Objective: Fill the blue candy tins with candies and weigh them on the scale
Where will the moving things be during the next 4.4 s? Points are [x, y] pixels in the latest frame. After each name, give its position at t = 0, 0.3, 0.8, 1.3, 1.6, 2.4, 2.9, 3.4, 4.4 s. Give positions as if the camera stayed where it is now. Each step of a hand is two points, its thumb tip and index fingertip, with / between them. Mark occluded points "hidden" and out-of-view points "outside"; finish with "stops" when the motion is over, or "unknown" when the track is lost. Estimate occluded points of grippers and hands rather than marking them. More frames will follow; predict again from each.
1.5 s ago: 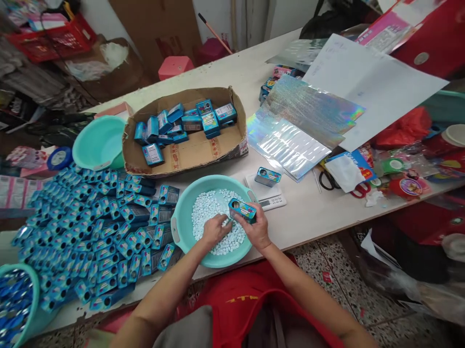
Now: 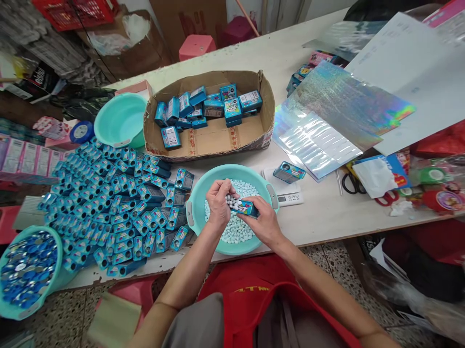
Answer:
blue candy tin: [288, 172] [288, 172] [288, 172] [288, 172] [288, 172] [288, 172] [288, 172] [288, 172] [182, 220]
blue candy tin: [243, 207] [246, 207] [250, 206] [260, 199] [249, 205] [243, 208] [245, 207] [253, 206] [292, 179]
left hand: [230, 179]/[230, 188] [233, 180]/[233, 188] [222, 181]/[227, 184] [250, 208]/[246, 208] [236, 197]/[231, 199] [228, 181]/[226, 185] [230, 183]/[229, 187] [231, 183]/[228, 185] [186, 223]/[179, 212]
right hand: [239, 211]/[241, 200] [240, 211]/[242, 200] [247, 210]/[251, 198] [256, 204]/[263, 195] [247, 208]/[251, 200] [239, 213]/[242, 202] [241, 212]/[244, 201] [249, 212]/[253, 199] [289, 184]/[302, 174]

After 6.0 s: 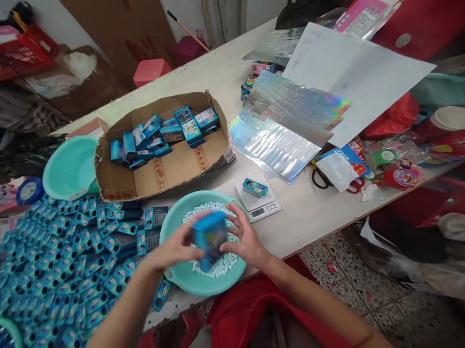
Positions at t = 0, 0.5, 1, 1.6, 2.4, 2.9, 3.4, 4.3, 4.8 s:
blue candy tin: [255, 189] [255, 189] [163, 207] [152, 222] stops
blue candy tin: [210, 240] [267, 264] [264, 255] [238, 227] [242, 236] [231, 238] [214, 255] [212, 248] [211, 246]
left hand: [197, 243]/[202, 210] [233, 201]/[233, 193] [169, 209]/[155, 200] [184, 225]/[176, 208] [229, 226]/[227, 214] [211, 239]/[209, 240] [183, 236]/[186, 236] [187, 228]/[191, 229] [182, 228]/[189, 225]
right hand: [220, 245]/[227, 211] [273, 245]/[270, 236] [263, 241]/[262, 235] [236, 211]/[233, 211] [247, 229]/[251, 221] [225, 241]/[233, 226] [206, 261]/[208, 248] [205, 256]/[207, 241] [204, 254]/[206, 239]

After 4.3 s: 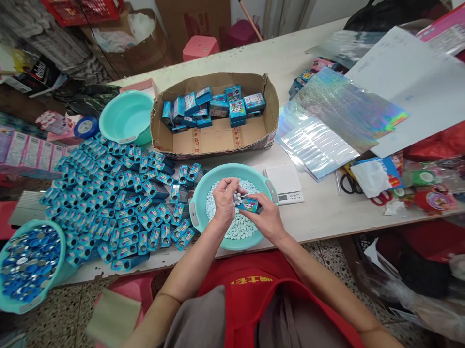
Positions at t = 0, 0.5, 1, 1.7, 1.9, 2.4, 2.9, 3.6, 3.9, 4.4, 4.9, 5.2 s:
blue candy tin: [248, 205] [247, 203] [249, 207] [257, 206] [250, 209] [255, 206] [251, 206] [253, 205] [257, 203] [291, 180] [289, 173] [289, 173]
blue candy tin: [238, 112] [238, 112] [238, 112] [238, 112] [238, 112] [238, 112] [238, 112] [238, 112] [238, 112] [238, 112] [239, 108] [249, 147]
left hand: [237, 178]/[236, 182] [235, 177]/[236, 179] [233, 177]/[239, 180] [240, 204]/[238, 205] [237, 193]/[234, 195] [235, 182]/[233, 186] [238, 181]/[237, 189] [237, 174]/[238, 188] [247, 193]/[247, 192] [234, 129]/[230, 128] [245, 113]/[231, 104] [248, 166]/[237, 135]
right hand: [241, 209]/[244, 198] [241, 207]/[245, 196] [243, 212]/[246, 200] [253, 208]/[258, 199] [247, 212]/[251, 204] [245, 211]/[249, 201] [243, 210]/[247, 200] [250, 208]/[253, 198] [251, 206]/[255, 196] [291, 182]/[297, 176] [301, 174]/[318, 161] [275, 179]/[282, 164]

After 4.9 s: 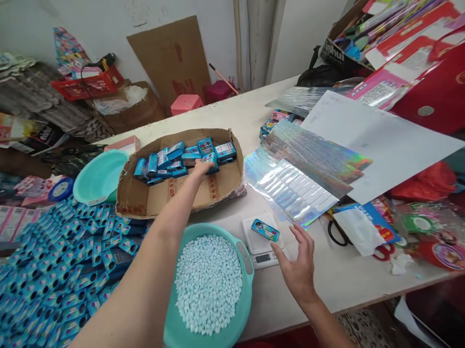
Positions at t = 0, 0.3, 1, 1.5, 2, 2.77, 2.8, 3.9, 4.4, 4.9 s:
blue candy tin: [210, 162] [206, 219] [224, 306] [223, 288] [205, 302] [206, 295] [206, 296] [219, 305] [229, 289] [209, 304]
left hand: [215, 168]/[203, 159] [205, 245]/[192, 206] [227, 263]/[228, 254] [212, 290]/[209, 291] [178, 276]/[182, 275] [187, 267]/[190, 271] [187, 267]/[190, 270] [198, 265]/[198, 262] [222, 290]/[221, 286] [181, 281]/[184, 278]
right hand: [273, 243]/[287, 227] [238, 260]/[245, 236] [213, 311]/[228, 292] [217, 293]/[226, 282] [199, 308]/[204, 295] [198, 303]/[204, 286] [198, 302]/[204, 286] [211, 313]/[218, 291] [222, 294]/[230, 280] [206, 307]/[208, 295]

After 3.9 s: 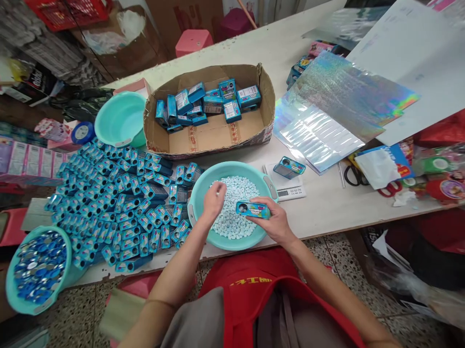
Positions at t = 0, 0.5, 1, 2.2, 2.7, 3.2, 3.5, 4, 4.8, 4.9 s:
blue candy tin: [252, 210] [258, 203] [242, 212] [243, 205] [249, 206] stops
left hand: [229, 189]/[227, 189] [245, 212]/[243, 210] [222, 191]/[222, 192] [230, 180]/[230, 191] [221, 181]/[221, 186] [241, 182]/[234, 187] [289, 160]/[283, 163] [275, 155]/[269, 160] [228, 189]/[226, 187] [233, 178]/[232, 178]
right hand: [246, 214]/[250, 202] [251, 206]/[259, 197] [238, 215]/[240, 207] [236, 209]/[240, 200] [244, 213]/[249, 201] stops

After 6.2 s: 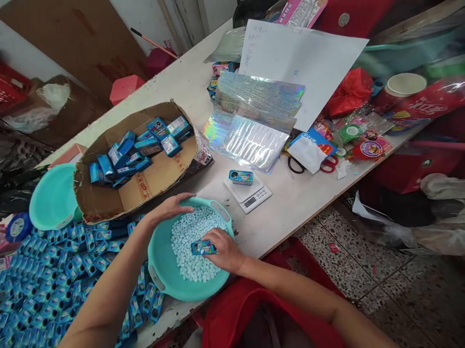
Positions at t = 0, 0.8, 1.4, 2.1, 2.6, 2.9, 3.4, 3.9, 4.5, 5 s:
blue candy tin: [203, 247] [219, 242] [219, 241] [220, 247] [220, 247] [220, 245] [220, 245] [220, 244] [221, 243] [221, 250]
left hand: [197, 203]/[198, 197] [210, 191]/[209, 189] [201, 183]/[203, 184] [220, 235]/[222, 232] [203, 216]/[206, 220] [220, 201]/[221, 199] [231, 175]/[239, 171] [223, 174]/[226, 172] [210, 213]/[211, 213] [222, 209]/[227, 205]
right hand: [203, 252]/[201, 243] [217, 250]/[217, 236] [216, 248]/[218, 235] [218, 254]/[220, 242] [218, 253]/[219, 240] stops

